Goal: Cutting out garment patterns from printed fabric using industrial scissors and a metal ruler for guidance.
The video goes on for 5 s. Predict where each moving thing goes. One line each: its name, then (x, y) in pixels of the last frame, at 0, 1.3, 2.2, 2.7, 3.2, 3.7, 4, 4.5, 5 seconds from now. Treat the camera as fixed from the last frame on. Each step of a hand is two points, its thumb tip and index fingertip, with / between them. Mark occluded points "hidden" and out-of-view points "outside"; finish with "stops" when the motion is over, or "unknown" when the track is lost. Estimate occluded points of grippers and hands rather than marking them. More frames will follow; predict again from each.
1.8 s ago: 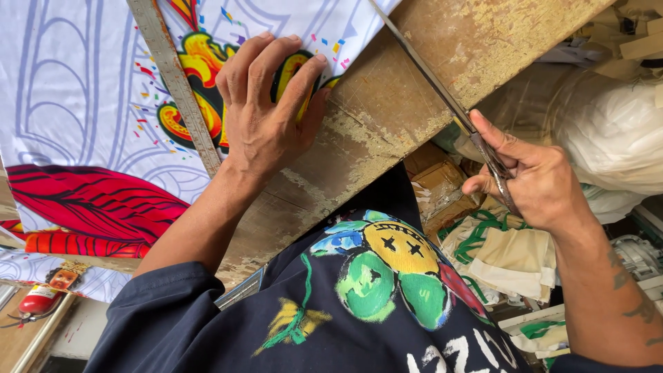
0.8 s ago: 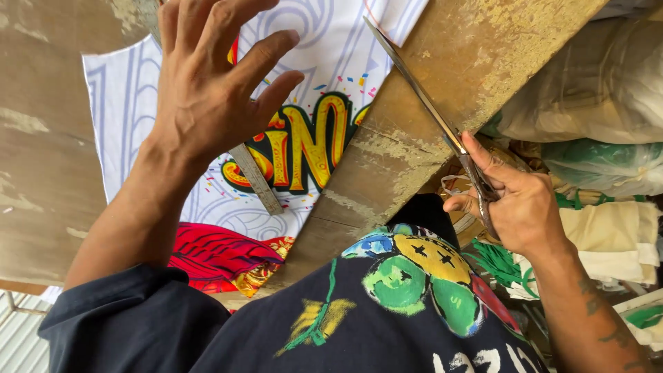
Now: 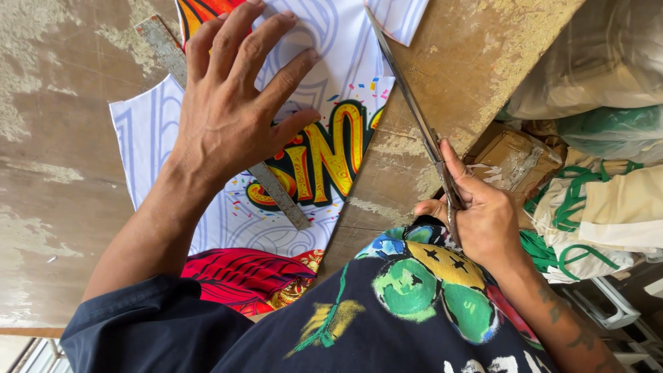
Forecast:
large metal tailor scissors: (431, 147) (410, 143) (408, 126) (402, 130) (398, 127) (391, 119) (387, 109) (375, 102) (369, 98)
white Sinulog printed shirt panel: (259, 192) (252, 193) (247, 169) (246, 169) (246, 172) (247, 174) (247, 175) (246, 176) (241, 178)
left hand: (320, 101)/(312, 58) (339, 110)/(324, 68) (345, 112)/(337, 74) (345, 112)/(341, 74) (337, 112)/(328, 58) (335, 111)/(326, 56) (336, 110)/(324, 55) (331, 109)/(322, 56) (311, 100)/(307, 46)
right hand: (427, 204)/(444, 145) (387, 196)/(424, 134) (403, 190)/(423, 128) (377, 185)/(414, 121) (372, 182)/(414, 116) (365, 176)/(409, 110) (362, 170)/(404, 101) (351, 160)/(395, 89) (342, 153)/(386, 84)

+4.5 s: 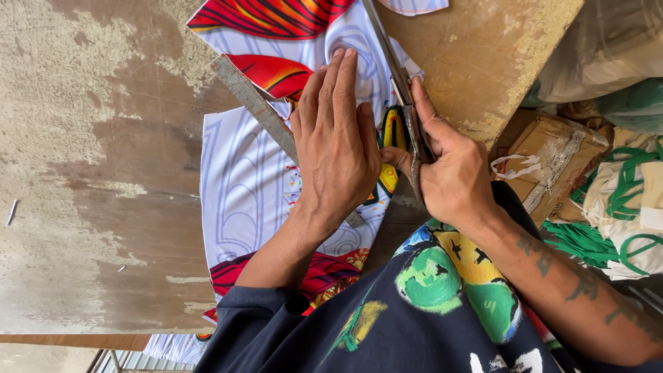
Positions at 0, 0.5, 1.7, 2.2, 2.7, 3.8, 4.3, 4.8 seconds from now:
large metal tailor scissors: (403, 91) (396, 89) (539, 55) (627, 71) outside outside outside outside
white Sinulog printed shirt panel: (287, 176) (284, 177) (300, 204) (300, 204) (300, 204) (285, 260) (220, 187) (295, 181)
metal ruler: (268, 118) (268, 118) (268, 118) (268, 118) (268, 118) (268, 118) (268, 118) outside
left hand: (361, 105)/(349, 57) (342, 98)/(335, 50) outside (380, 103)/(367, 49) unknown
right hand: (382, 153)/(420, 80) (374, 147)/(410, 77) (496, 126)/(544, 64) (588, 130)/(640, 53) outside outside (337, 98)/(301, 75) outside

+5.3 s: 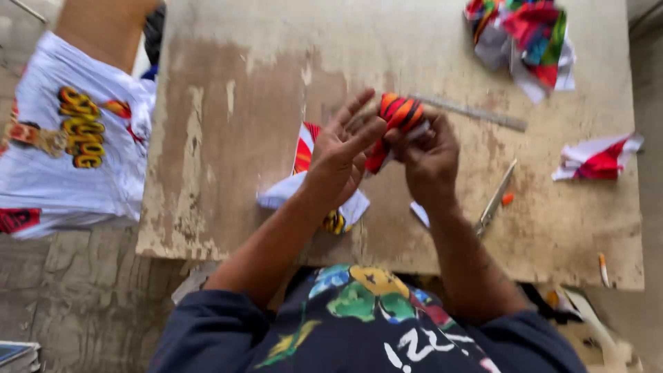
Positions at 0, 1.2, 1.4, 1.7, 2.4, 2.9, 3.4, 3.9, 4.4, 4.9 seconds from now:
white Sinulog printed shirt panel: (347, 176) (302, 91) (293, 74) (315, 126) (327, 147) (332, 145) (327, 116) (325, 117) (325, 125) (228, 132)

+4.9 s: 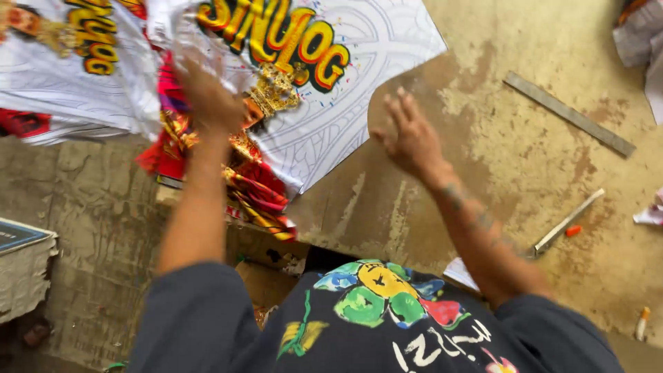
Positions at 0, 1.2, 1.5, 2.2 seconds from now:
white Sinulog printed shirt panel: (280, 88) (327, 135) (332, 151) (343, 192)
right hand: (373, 135)/(385, 99) (464, 221)/(469, 199) (498, 226)/(509, 206) (528, 266)/(518, 262)

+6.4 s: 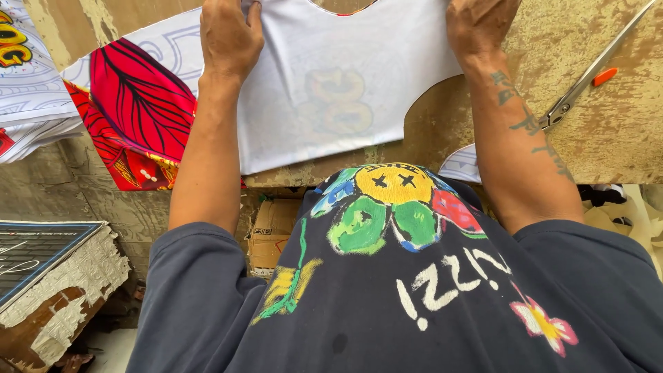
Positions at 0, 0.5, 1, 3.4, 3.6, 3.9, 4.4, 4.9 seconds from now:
large metal tailor scissors: (560, 108) (560, 108) (560, 108) (615, 125) (653, 105) (646, 51) (657, 92) (652, 68)
white Sinulog printed shirt panel: (300, 93) (285, 90) (266, 87) (272, 87) (272, 87) (272, 87) (272, 87) outside

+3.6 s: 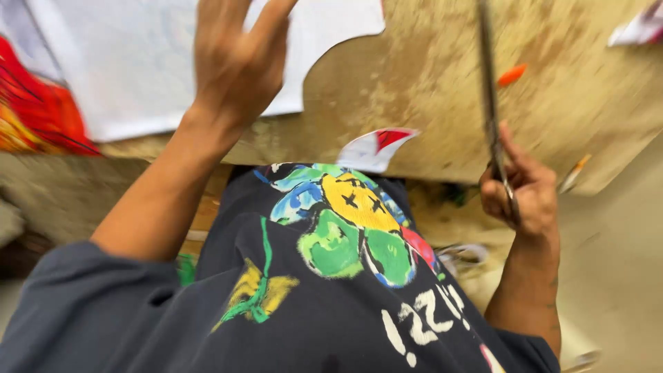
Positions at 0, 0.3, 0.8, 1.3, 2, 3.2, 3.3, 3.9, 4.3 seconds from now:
large metal tailor scissors: (493, 140) (493, 68) (473, 139) (479, 101) (488, 80) (495, 55) (501, 53) (495, 51) (478, 50)
white Sinulog printed shirt panel: (155, 57) (155, 57) (155, 57) outside outside outside outside outside outside
left hand: (263, 4)/outside (344, 129)/(337, 121) (366, 65)/(370, 57) (416, 1)/(418, 7) outside/(414, 3) outside/(412, 2) outside/(414, 1) outside outside
right hand: (489, 191)/(504, 128) (602, 111)/(554, 59) (526, 187)/(503, 117) (516, 176)/(495, 107) (511, 171)/(489, 126) (542, 155)/(509, 99) (545, 155)/(510, 97) (529, 162)/(509, 91) (521, 159)/(497, 95)

